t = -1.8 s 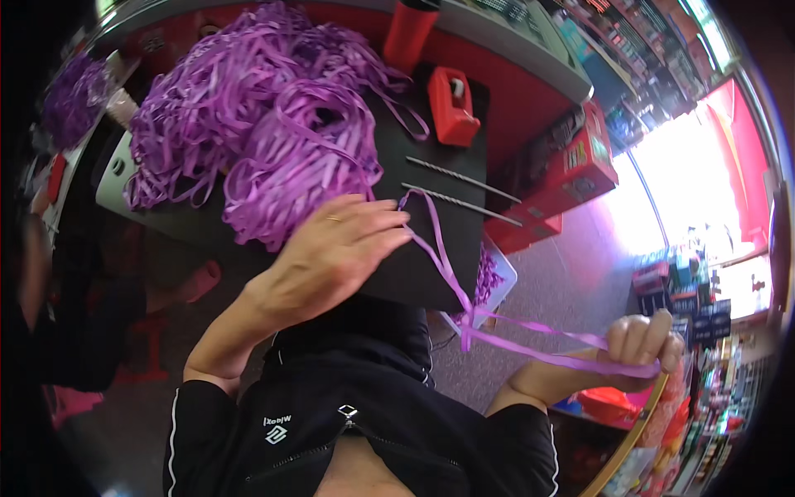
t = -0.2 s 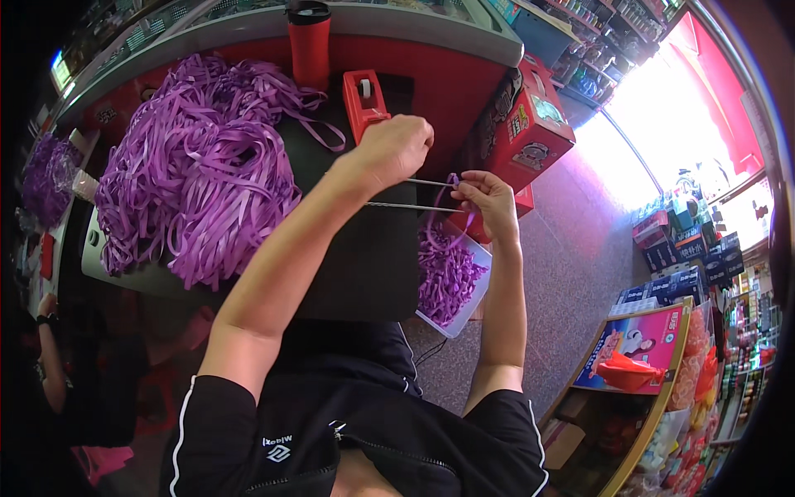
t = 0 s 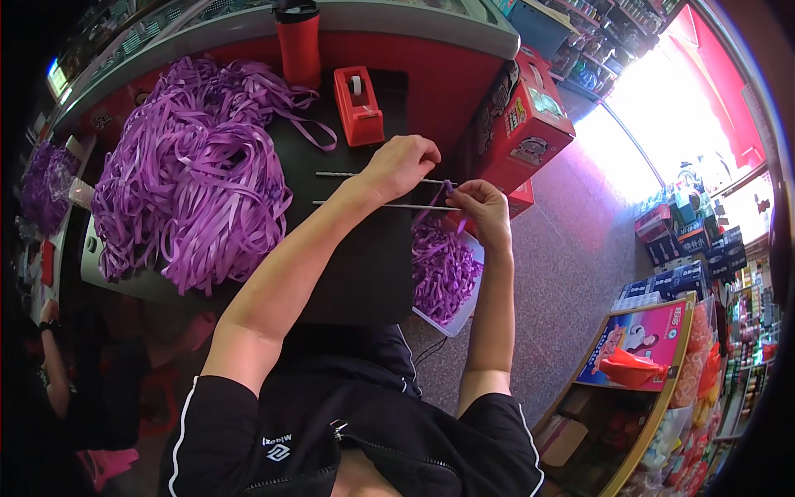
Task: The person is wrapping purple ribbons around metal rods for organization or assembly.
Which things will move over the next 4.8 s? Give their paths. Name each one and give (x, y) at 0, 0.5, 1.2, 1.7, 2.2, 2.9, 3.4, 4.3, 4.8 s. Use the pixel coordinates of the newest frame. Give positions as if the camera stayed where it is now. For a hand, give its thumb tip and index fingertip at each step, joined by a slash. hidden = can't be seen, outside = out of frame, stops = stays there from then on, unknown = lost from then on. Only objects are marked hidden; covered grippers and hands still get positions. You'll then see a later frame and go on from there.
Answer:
purple ribbon lanyard: (445, 199) (432, 196) (437, 204) (434, 221) (413, 224) (408, 236) (414, 257) (453, 277) (444, 283)
left hand: (431, 162)/(434, 156) (435, 179)/(437, 172) (436, 180)/(437, 177) (433, 180)/(434, 175) (434, 177)/(431, 175) (432, 178)/(434, 174) (434, 179)/(434, 176) stops
right hand: (457, 192)/(459, 188) (445, 194)/(440, 191) (432, 211)/(429, 208) (408, 252)/(409, 248) (399, 266)/(400, 263) (390, 294)/(392, 287) (396, 336)/(401, 330) (446, 369)/(467, 363) (439, 383)/(450, 375)

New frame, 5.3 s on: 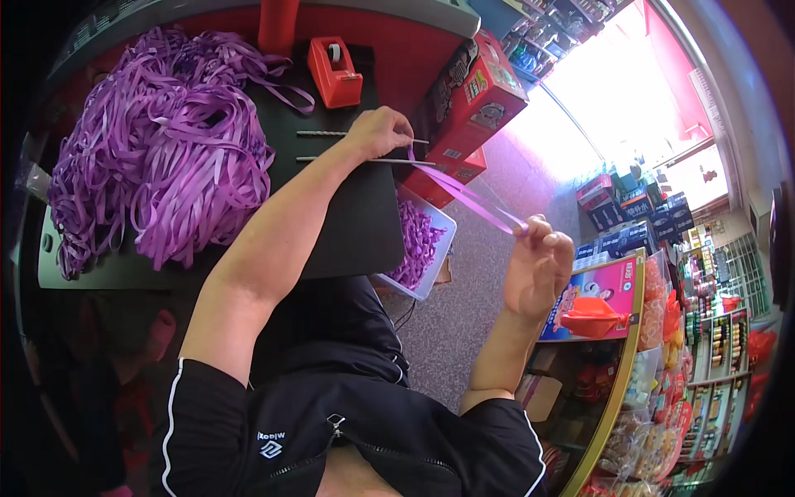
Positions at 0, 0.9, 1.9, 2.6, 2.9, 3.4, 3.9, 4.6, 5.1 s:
purple ribbon lanyard: (462, 194) (459, 192) (403, 219) (394, 206) (398, 173) (400, 173) (390, 187) (382, 189) (380, 192)
right hand: (545, 268)/(545, 236) (550, 213)/(531, 189) (401, 304)/(400, 292) (417, 273)/(418, 261) (422, 172)/(418, 161) (397, 163)/(390, 159) (383, 218)/(383, 213) (369, 239)/(369, 238) (366, 246)/(366, 240)

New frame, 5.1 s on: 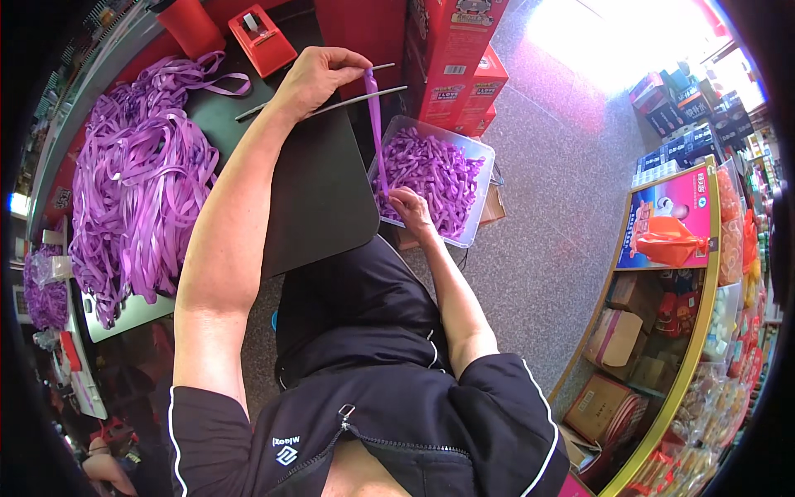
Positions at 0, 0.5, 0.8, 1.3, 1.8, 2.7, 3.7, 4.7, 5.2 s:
purple ribbon lanyard: (378, 139) (380, 151) (389, 174) (406, 179) (393, 27) (472, 124) (470, 65) (163, 355) (177, 346)
left hand: (361, 71)/(368, 67) (368, 71)/(370, 67) (371, 74)/(371, 70) (369, 76)/(371, 73) (371, 79)/(374, 74) (368, 83)/(373, 72) outside (115, 422)/(106, 407) (112, 408)/(106, 395)
right hand: (389, 201)/(388, 194) (393, 233)/(394, 223) (405, 278)/(406, 267) (426, 311)/(432, 284) outside (588, 193)/(585, 182) (568, 205)/(570, 193) (484, 113)/(460, 71) (499, 139)/(472, 81)

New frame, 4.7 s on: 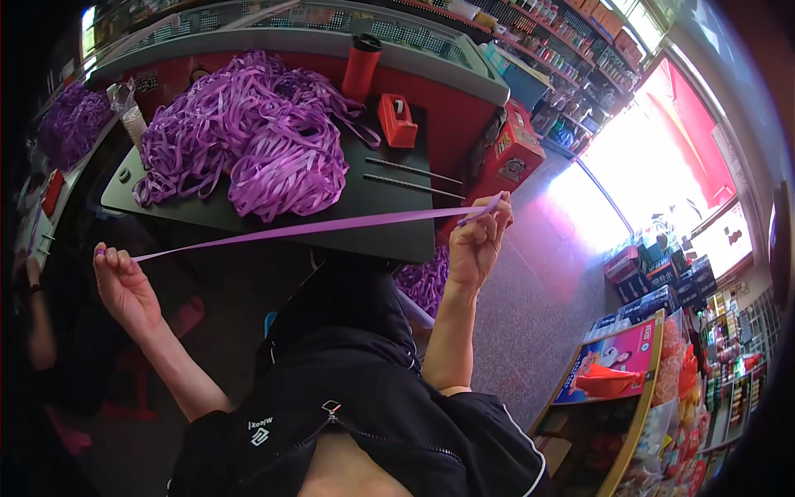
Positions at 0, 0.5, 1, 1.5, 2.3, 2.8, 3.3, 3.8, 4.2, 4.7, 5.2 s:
purple ribbon lanyard: (311, 227) (319, 232) (324, 239) (318, 279) (306, 306) (308, 301) (312, 298) (431, 300) (465, 210) (441, 192) (438, 195)
left hand: (99, 261)/(104, 243) (101, 253)/(105, 238) (114, 262)/(118, 250) (136, 251)/(138, 237) (289, 271)/(294, 264) (300, 275)/(305, 268) (303, 261)/(313, 254) (340, 261)/(350, 256) (396, 211)/(403, 209) (447, 173)/(443, 171) (442, 178)/(437, 179)
right hand: (513, 213)/(512, 194) (517, 222)/(516, 198) (516, 221)/(515, 210) (482, 219)/(473, 209) (320, 272)/(321, 264) (319, 276)/(327, 272) (327, 268)/(328, 269) (478, 249)/(474, 255) (467, 184)/(460, 186) (445, 191)/(438, 191) (444, 192)/(440, 189)

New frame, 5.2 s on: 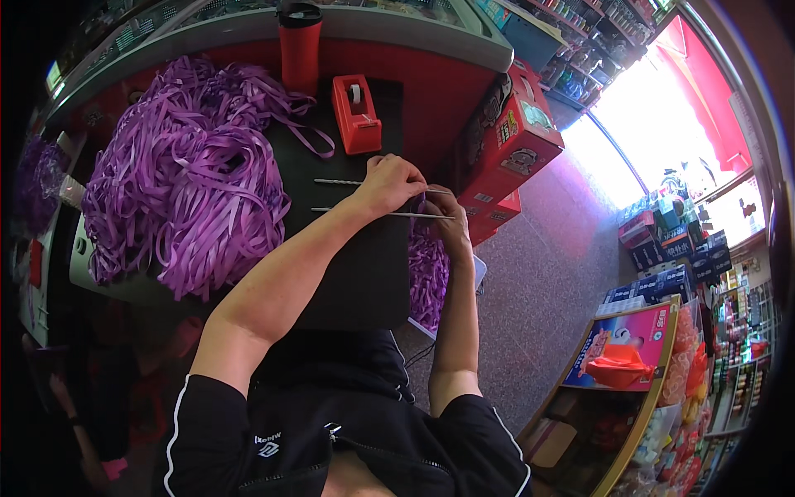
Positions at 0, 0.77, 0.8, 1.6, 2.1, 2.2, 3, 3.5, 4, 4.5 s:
purple ribbon lanyard: (421, 205) (407, 223) (408, 225) (400, 228) (392, 222) (394, 222) (398, 224) (400, 226) (397, 233) (400, 248)
right hand: (430, 200)/(426, 193) (401, 258)/(401, 253) (399, 258)/(400, 254) (390, 258)/(389, 256) (393, 248)/(389, 250) (396, 247)/(391, 247) (398, 251)/(401, 252) (389, 266)/(390, 260) (384, 280)/(385, 272) (383, 316)/(385, 309)

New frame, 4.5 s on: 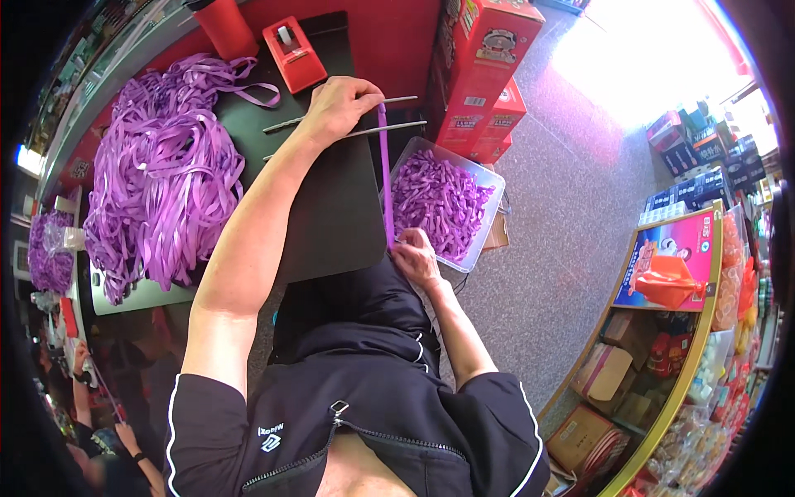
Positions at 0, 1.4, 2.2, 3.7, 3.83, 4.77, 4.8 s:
purple ribbon lanyard: (386, 176) (381, 58) (403, 133) (402, 124) (401, 112) (406, 122) (404, 122)
left hand: (375, 98)/(373, 95) (377, 114)/(385, 106) (375, 113)/(382, 104) (376, 112)/(384, 86) (376, 108)/(380, 76) (375, 112)/(385, 100) (377, 112)/(386, 101)
right hand: (394, 255)/(394, 247) outside (414, 192)/(405, 198) (408, 111)/(400, 117) (413, 90)/(405, 95) (406, 138)/(401, 140) (408, 145)/(402, 146)

